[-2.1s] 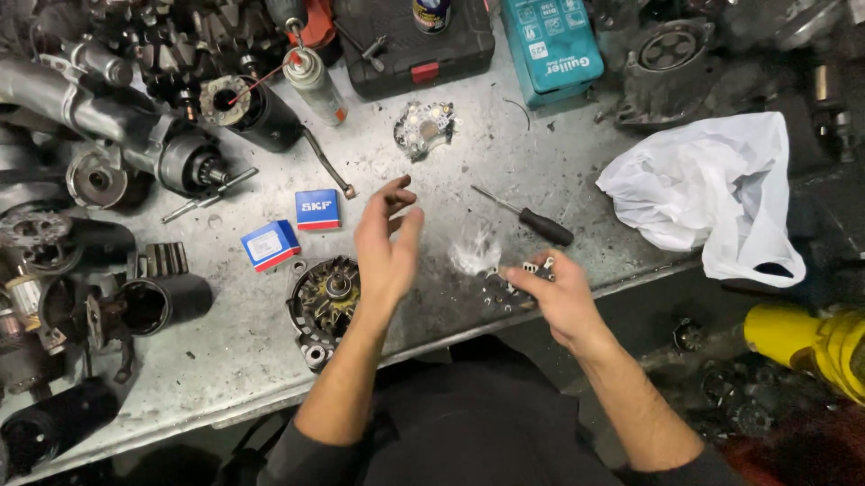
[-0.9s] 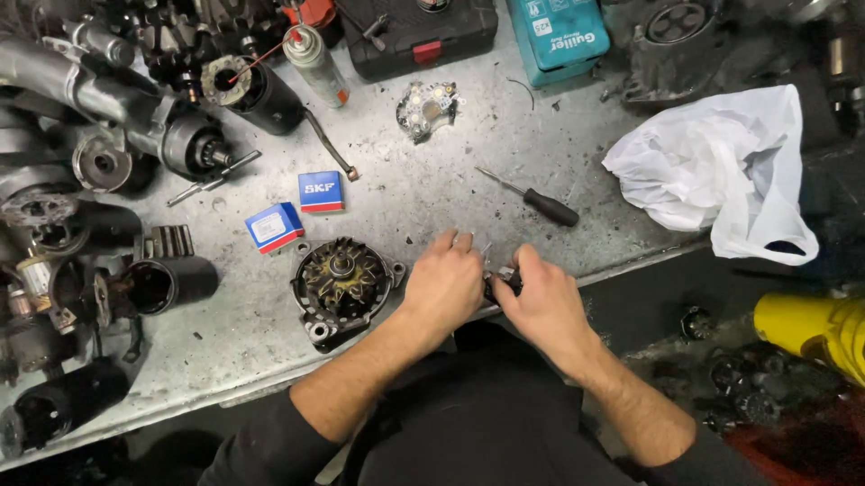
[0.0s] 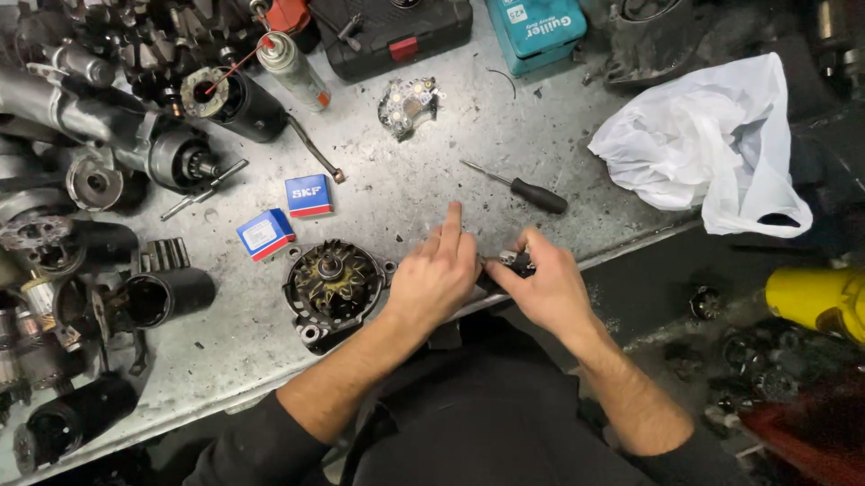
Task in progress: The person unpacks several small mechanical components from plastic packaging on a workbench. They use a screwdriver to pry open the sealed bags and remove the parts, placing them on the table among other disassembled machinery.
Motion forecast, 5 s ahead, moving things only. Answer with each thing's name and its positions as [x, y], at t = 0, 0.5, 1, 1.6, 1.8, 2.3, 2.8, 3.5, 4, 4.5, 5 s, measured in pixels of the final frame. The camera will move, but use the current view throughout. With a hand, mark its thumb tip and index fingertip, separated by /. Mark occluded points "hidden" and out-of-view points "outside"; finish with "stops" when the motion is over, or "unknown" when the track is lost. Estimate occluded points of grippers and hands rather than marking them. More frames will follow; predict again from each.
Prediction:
black and silver alternator rectifier: [506, 266] [492, 275] [462, 250] [458, 262] [462, 243] [458, 239] [459, 246] [426, 268] [376, 256] [395, 256] [410, 254]
clear plastic wrapping: [464, 240] [461, 234] [436, 221] [460, 219] [461, 213] [475, 216] [461, 215] [459, 241] [405, 195] [432, 212] [441, 213]
torn scrap of clear plastic: hidden hidden hidden hidden hidden hidden hidden [488, 212] [507, 73] stops
small labelled cardboard box: hidden [508, 301] [485, 294] stops
left hand: [469, 258]/[455, 247] [471, 247]/[474, 237] [430, 219]/[452, 225] [441, 220]/[466, 222] [477, 246]/[476, 227] [461, 220]/[469, 223] [487, 253]/[440, 187] [445, 290]/[436, 212] [363, 222]/[390, 181] [383, 214]/[422, 199] [394, 206]/[430, 218]
right hand: [492, 266]/[517, 252] [508, 253]/[488, 260] [455, 264]/[469, 245] [464, 215]/[470, 181] [474, 199]/[477, 193] [489, 182]/[493, 181] [480, 219]/[470, 185] [520, 204]/[531, 193] [527, 158]/[522, 125] [459, 211]/[477, 199] [462, 246]/[444, 236]

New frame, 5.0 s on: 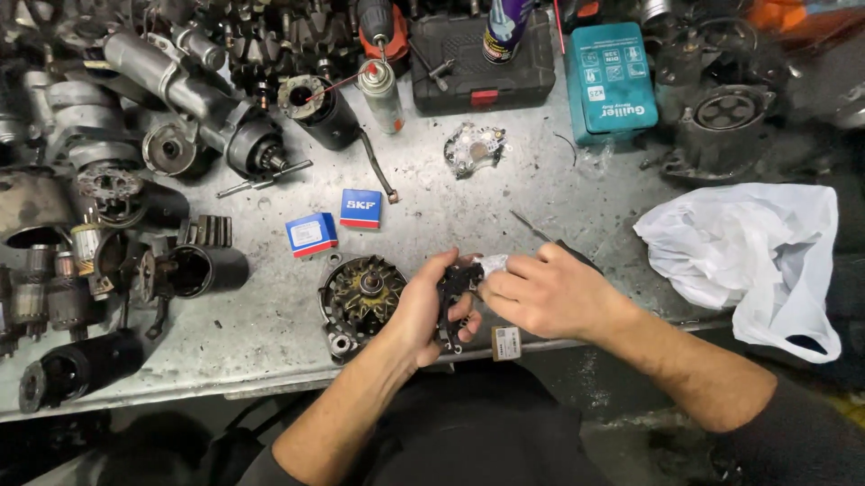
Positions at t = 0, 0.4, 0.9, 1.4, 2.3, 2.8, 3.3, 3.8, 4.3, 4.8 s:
black and silver alternator rectifier: [453, 297] [461, 306] [466, 317] [469, 322] [460, 301] [454, 305] [466, 313] [452, 327] [455, 357] [429, 358]
clear plastic wrapping: [492, 266] [491, 272] [510, 298] [521, 308] [489, 262] [481, 265] [501, 274] [503, 306] [505, 362] [483, 362]
left hand: [449, 249]/[479, 267] [461, 265]/[483, 269] [472, 272]/[494, 280] [477, 278]/[503, 287] [426, 269]/[458, 292] [423, 279]/[462, 284] [446, 285]/[476, 252] [464, 320]/[465, 252] [467, 359]/[488, 291] [435, 359]/[470, 282]
right hand: [506, 303]/[491, 289] [495, 326]/[499, 319] [532, 339]/[522, 331] [546, 357]/[537, 348] [489, 292]/[497, 277] [510, 282]/[506, 276] [510, 293]/[510, 287] [529, 313]/[510, 281] [506, 353]/[494, 344] [515, 342]/[500, 333]

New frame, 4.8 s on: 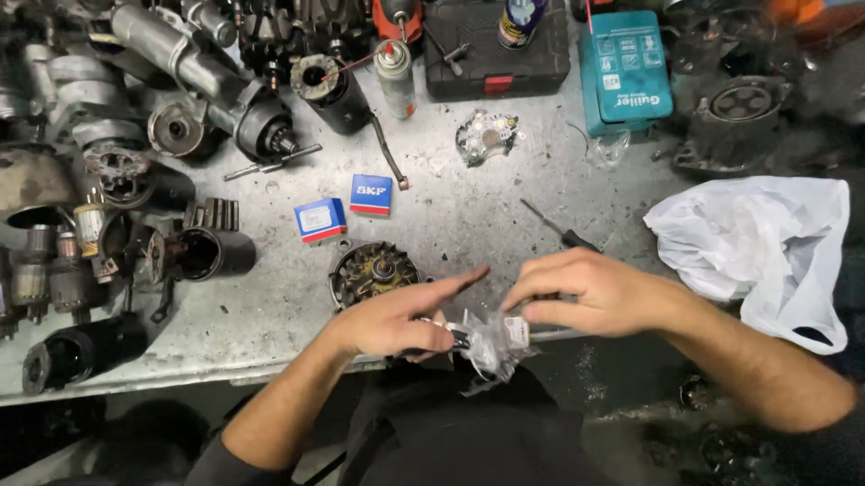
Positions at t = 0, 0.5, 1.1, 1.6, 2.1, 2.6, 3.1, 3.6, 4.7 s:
black and silver alternator rectifier: [439, 342] [441, 353] [454, 351] [454, 363] [443, 363] [452, 374] [443, 379] [447, 358] [465, 354]
clear plastic wrapping: [493, 346] [498, 382] [507, 383] [506, 392] [496, 389] [510, 405] [508, 412] [487, 382] [511, 371]
left hand: [445, 342]/[479, 268] [455, 349]/[496, 279] [463, 350]/[501, 285] [463, 355]/[493, 291] [459, 349]/[498, 288] [472, 360]/[506, 313] [463, 371]/[504, 322] [457, 345]/[487, 301] [484, 339]/[499, 302]
right hand: [526, 325]/[511, 316] [495, 356]/[489, 350] [498, 348]/[494, 350] [503, 361]/[498, 363] [497, 367]/[495, 357] [508, 366]/[502, 374] [505, 377]/[497, 385] [493, 378]/[490, 356] [513, 367]/[517, 339]

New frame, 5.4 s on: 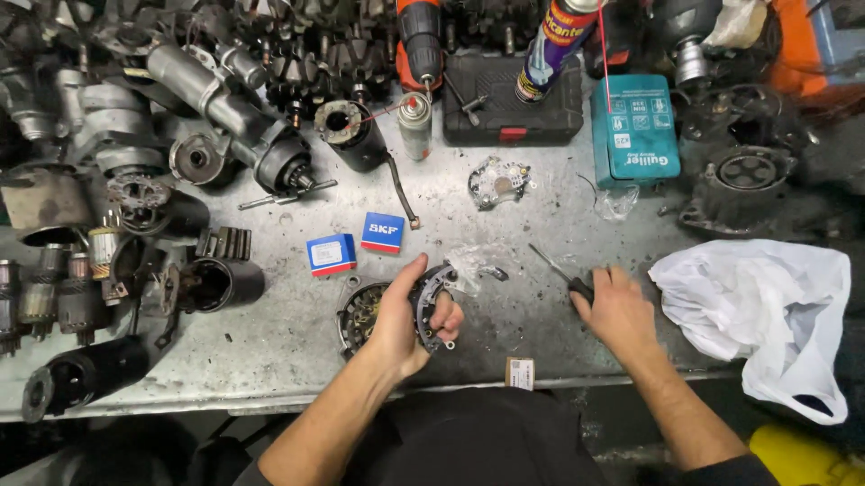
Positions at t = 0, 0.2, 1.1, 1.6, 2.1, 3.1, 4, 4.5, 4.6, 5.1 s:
black and silver alternator rectifier: [430, 302] [435, 295] [452, 279] [474, 323] [483, 336] [454, 351] [431, 354] [458, 325] [459, 325] [470, 328]
clear plastic wrapping: [472, 266] [468, 239] [472, 222] [510, 320] [531, 338] [553, 364] [492, 319] [518, 291] [524, 292] [524, 309]
black-handled screwdriver: [573, 282] [588, 261] [529, 300] [548, 313] [558, 364] [562, 312] [793, 164] [536, 268] stops
left hand: [421, 259]/[425, 316] [446, 265]/[446, 289] [454, 259]/[458, 256] [489, 348]/[500, 261] [477, 366]/[510, 272] [467, 375]/[490, 252] [449, 368]/[431, 277] [476, 362]/[451, 248] [471, 359]/[454, 248] [482, 350]/[477, 247]
right hand: [574, 298]/[598, 276] [582, 276]/[598, 269] [529, 321]/[539, 302] [545, 312]/[514, 282] [578, 362]/[563, 344] [565, 333]/[563, 306] [751, 175]/[774, 194] [546, 280]/[553, 260] [548, 283]/[551, 258] [490, 296]/[490, 274]

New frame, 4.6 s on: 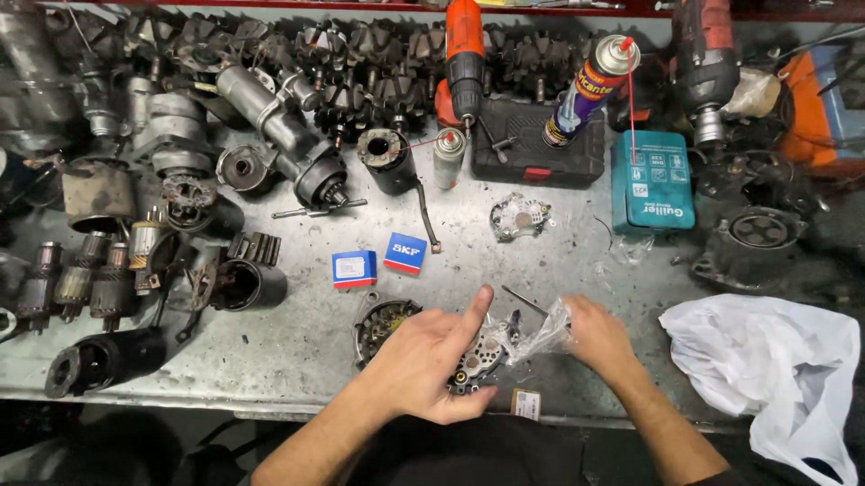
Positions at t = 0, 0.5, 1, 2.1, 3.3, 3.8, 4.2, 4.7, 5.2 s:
black and silver alternator rectifier: [478, 358] [488, 363] [497, 369] [487, 371] [471, 362] [498, 380] [498, 385] [475, 377] [420, 344]
clear plastic wrapping: [543, 332] [542, 349] [541, 364] [538, 349] [514, 342] [529, 369] [538, 373] [566, 357] [448, 308]
black-handled screwdriver: [547, 313] [556, 310] [573, 303] stops
left hand: [487, 393]/[481, 284] [497, 386]/[501, 286] [483, 414]/[509, 308] [472, 416]/[483, 307] [481, 397]/[486, 307] [498, 423]/[515, 326] [496, 424]/[504, 315] [462, 408]/[497, 334] [392, 333]/[446, 293]
right hand: [560, 328]/[564, 303] [508, 334]/[509, 312] [536, 330]/[524, 330] [557, 303]/[564, 304] [562, 366]/[574, 353] [533, 385]/[537, 374] [557, 399]/[557, 386] [609, 379]/[616, 368] [663, 336]/[671, 312]

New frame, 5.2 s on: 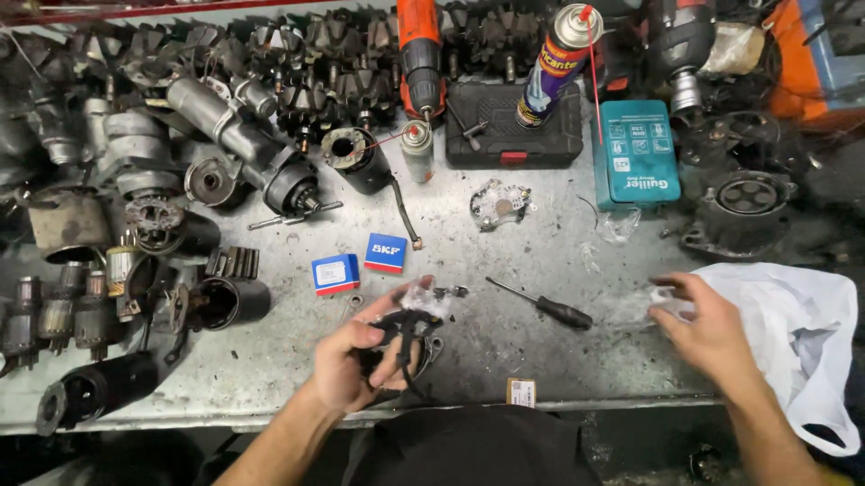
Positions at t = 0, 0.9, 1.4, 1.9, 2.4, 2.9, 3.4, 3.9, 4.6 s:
black and silver alternator rectifier: [400, 337] [457, 325] [475, 326] [444, 316] [439, 326] [286, 304] [477, 288] [456, 273] [476, 284]
clear plastic wrapping: [426, 298] [561, 280] hidden hidden hidden hidden [569, 324] [536, 300] [568, 296]
left hand: [367, 329]/[425, 282] [452, 353]/[469, 286] [464, 347]/[484, 282] [430, 319]/[475, 273] [417, 306]/[482, 277] [233, 306]/[318, 232] [514, 302]/[483, 254] [500, 288]/[462, 245] [517, 303]/[483, 240]
right hand: [658, 306]/[665, 281] [647, 244]/[648, 244] [540, 302]/[543, 290] [500, 329]/[506, 264] [496, 340]/[502, 336] [583, 306]/[584, 306] [639, 319]/[625, 343] [537, 320]/[589, 284] [603, 278]/[612, 274]

